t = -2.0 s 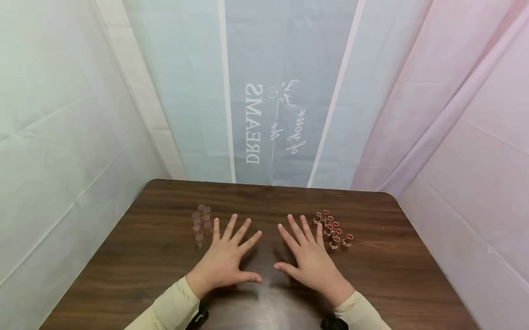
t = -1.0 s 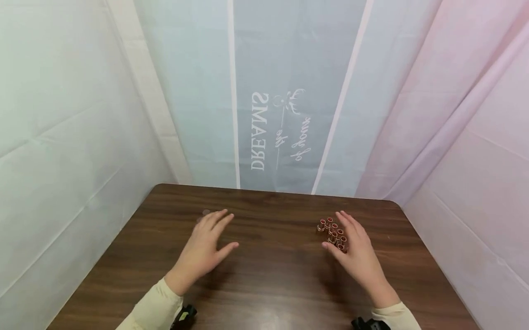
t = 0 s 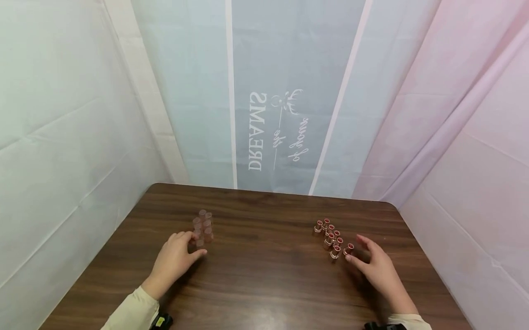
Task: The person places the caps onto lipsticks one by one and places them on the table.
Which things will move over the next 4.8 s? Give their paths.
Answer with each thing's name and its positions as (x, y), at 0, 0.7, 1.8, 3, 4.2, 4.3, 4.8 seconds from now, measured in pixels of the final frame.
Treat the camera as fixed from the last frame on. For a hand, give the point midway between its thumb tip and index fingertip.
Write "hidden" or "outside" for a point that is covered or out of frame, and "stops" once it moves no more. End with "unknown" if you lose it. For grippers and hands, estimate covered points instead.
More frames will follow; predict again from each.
rose-gold lipstick tube: (349, 249) (349, 250) (339, 225) (278, 243) stops
clear lipstick cap: (199, 244) (202, 239) (228, 236) (269, 225) (278, 234) stops
left hand: (203, 249) (207, 245) (235, 241) (275, 227) (283, 236) stops
right hand: (357, 248) (354, 255) (338, 232) (280, 251) stops

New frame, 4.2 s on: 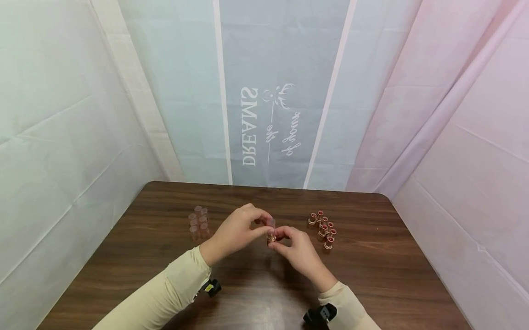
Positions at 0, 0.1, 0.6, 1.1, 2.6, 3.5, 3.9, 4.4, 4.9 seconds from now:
rose-gold lipstick tube: (272, 238) (272, 238) (272, 238) (272, 237) (268, 228) (246, 207) stops
clear lipstick cap: (271, 227) (271, 227) (272, 229) (272, 229) (271, 221) (246, 200) stops
left hand: (276, 229) (276, 229) (277, 231) (277, 233) (230, 223) (204, 213) (196, 215) (198, 215) (201, 215)
right hand: (273, 243) (272, 243) (273, 242) (273, 242) (270, 234) (248, 210) (247, 211) (249, 208) (263, 200)

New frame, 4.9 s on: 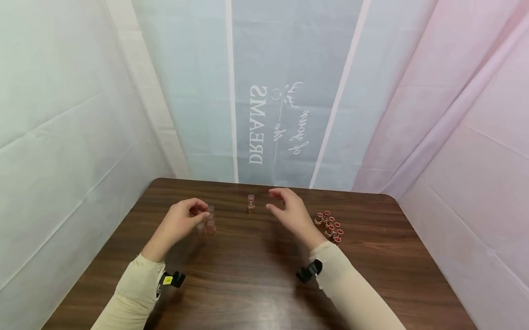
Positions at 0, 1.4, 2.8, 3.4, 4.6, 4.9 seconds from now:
rose-gold lipstick tube: (336, 239) (336, 239) (336, 239) (338, 242) (342, 215) (317, 208)
clear lipstick cap: (202, 229) (203, 228) (218, 224) (222, 221) (225, 222) (226, 223)
left hand: (209, 214) (201, 228) (219, 227) (225, 224) (228, 225) (229, 226)
right hand: (271, 200) (333, 208) (348, 236) (341, 249) (343, 221) (317, 218)

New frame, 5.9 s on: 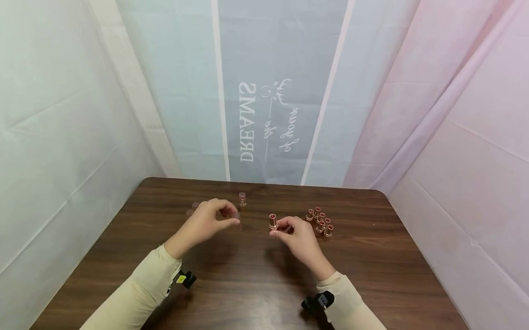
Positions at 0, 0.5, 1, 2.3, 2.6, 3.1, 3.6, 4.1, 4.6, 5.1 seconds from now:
rose-gold lipstick tube: (273, 223) (270, 224) (270, 225) (273, 222) (277, 221) (277, 225) (266, 202) (256, 201) stops
clear lipstick cap: (236, 219) (264, 207) (271, 215) (274, 215) (278, 214) (278, 218) (268, 197) (257, 196) stops
left hand: (240, 221) (266, 208) (274, 217) (265, 227) (243, 230) (228, 222) (219, 218) stops
right hand: (276, 233) (272, 234) (272, 233) (273, 230) (276, 229) (278, 232) (266, 209) (257, 207) (256, 208) (271, 190)

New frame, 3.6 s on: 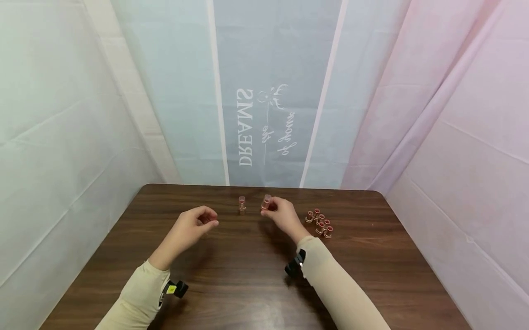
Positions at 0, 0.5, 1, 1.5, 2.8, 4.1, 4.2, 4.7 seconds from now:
rose-gold lipstick tube: (265, 205) (256, 205) stops
clear lipstick cap: (267, 200) (257, 199) stops
left hand: (219, 223) (220, 224) (221, 224) (220, 223) (214, 218) (190, 219) stops
right hand: (266, 212) (257, 210) (256, 211) (270, 193) (301, 212) (330, 201) (332, 203) (336, 221)

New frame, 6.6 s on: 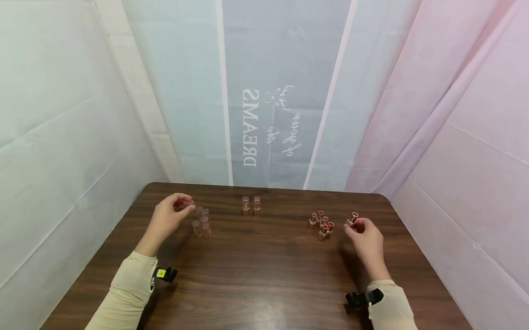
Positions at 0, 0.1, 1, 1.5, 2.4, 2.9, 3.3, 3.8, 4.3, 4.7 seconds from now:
rose-gold lipstick tube: (352, 220) (356, 210) (296, 202) (284, 210) (261, 231) (253, 240) (250, 243) stops
clear lipstick cap: (192, 206) (193, 206) (207, 215) (213, 215) (228, 221) (237, 228) (242, 229) (245, 233) (246, 236) (247, 237)
left hand: (194, 205) (195, 205) (210, 212) (216, 215) (233, 224) (240, 229) (244, 231) (248, 234) (250, 237) (251, 238)
right hand: (355, 226) (357, 217) (297, 211) (286, 219) (264, 240) (256, 248) (254, 251) stops

